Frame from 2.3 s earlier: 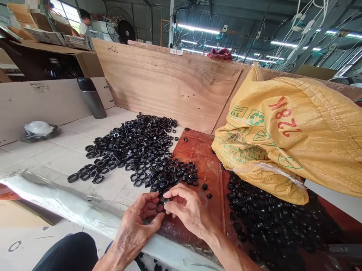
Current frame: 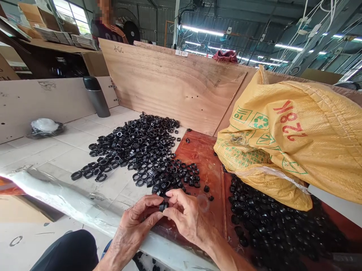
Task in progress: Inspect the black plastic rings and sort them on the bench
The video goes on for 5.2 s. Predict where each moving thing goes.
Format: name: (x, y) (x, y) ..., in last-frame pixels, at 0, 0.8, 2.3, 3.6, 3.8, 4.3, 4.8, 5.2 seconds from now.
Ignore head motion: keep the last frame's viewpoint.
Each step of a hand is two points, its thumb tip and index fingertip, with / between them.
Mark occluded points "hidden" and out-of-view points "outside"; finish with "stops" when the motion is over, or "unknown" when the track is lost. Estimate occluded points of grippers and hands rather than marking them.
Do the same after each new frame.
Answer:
right hand: (166, 210)/(164, 198) (168, 209)/(159, 205) (168, 208)/(164, 201) (166, 203)/(169, 211) (165, 209)/(164, 208) (165, 205)/(165, 206) (166, 208)/(163, 202) (165, 204)/(167, 211)

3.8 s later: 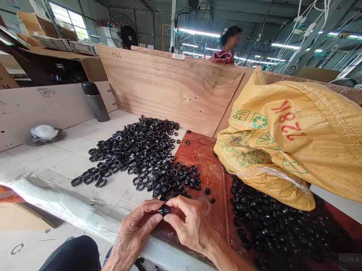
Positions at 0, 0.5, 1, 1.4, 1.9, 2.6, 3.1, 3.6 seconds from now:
right hand: (166, 213)/(165, 212) (166, 209)/(166, 210) (167, 212)/(163, 206) (166, 208)/(168, 215) (167, 211)/(166, 210) (168, 209)/(167, 202) (162, 217)/(167, 223) (167, 215)/(164, 210)

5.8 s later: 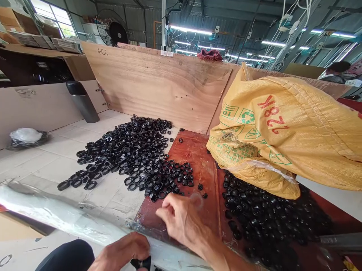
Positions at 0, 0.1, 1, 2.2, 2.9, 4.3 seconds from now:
right hand: (162, 213)/(163, 214) (172, 202)/(168, 198) (164, 202)/(164, 194) unknown

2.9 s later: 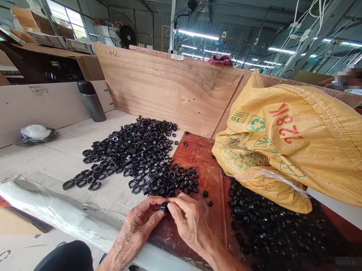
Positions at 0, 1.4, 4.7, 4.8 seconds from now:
left hand: (164, 209)/(166, 203) (164, 213)/(167, 206) (160, 224)/(154, 233) (162, 218)/(160, 218)
right hand: (171, 203)/(167, 213) (169, 205)/(175, 216) (195, 201)/(192, 194) (192, 202)/(189, 196)

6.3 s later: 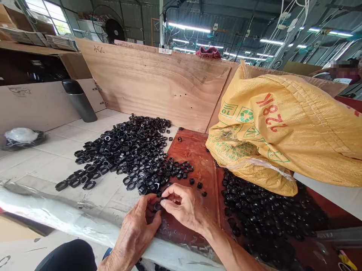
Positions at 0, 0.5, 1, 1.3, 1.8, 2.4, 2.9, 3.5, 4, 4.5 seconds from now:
black plastic ring: (154, 208) (157, 199) (157, 201) (157, 201) (154, 202) (153, 201) (157, 203) stops
small black plastic insert: hidden hidden hidden hidden hidden (176, 231) (167, 202) hidden hidden hidden
left hand: (156, 209)/(157, 198) (155, 203)/(155, 207) (157, 206)/(158, 199) (156, 206)/(158, 199) (154, 206)/(157, 198) (157, 203)/(156, 198) (159, 207)/(159, 201) (159, 204)/(158, 197) stops
right hand: (165, 202)/(163, 199) (163, 201)/(164, 195) (162, 203)/(162, 193) (163, 204)/(158, 196) (162, 203)/(160, 210) (181, 241)/(177, 225) (162, 210)/(163, 203) (162, 204)/(157, 198) (162, 205)/(163, 202) (161, 204)/(158, 201)

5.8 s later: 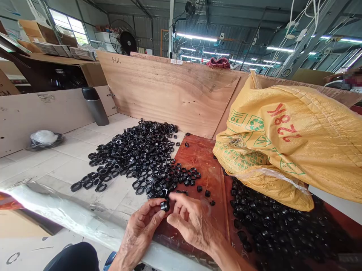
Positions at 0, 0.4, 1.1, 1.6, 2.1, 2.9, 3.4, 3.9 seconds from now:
black plastic ring: (165, 205) (167, 208) (168, 233) stops
small black plastic insert: hidden hidden (182, 198) (181, 204) (181, 205) (180, 202) (175, 202) (174, 202)
left hand: (164, 210)/(165, 202) (166, 214)/(168, 207) (166, 227)/(171, 219) (167, 205)/(170, 209) (169, 211)/(172, 204) (161, 204)/(164, 203) (164, 203)/(165, 195) (162, 201)/(165, 193)
right hand: (169, 213)/(176, 224) (170, 213)/(171, 213) (184, 205)/(183, 199) (182, 208)/(178, 202) (179, 210)/(177, 204) (179, 206)/(176, 201) (175, 206)/(174, 198) (175, 206)/(174, 199)

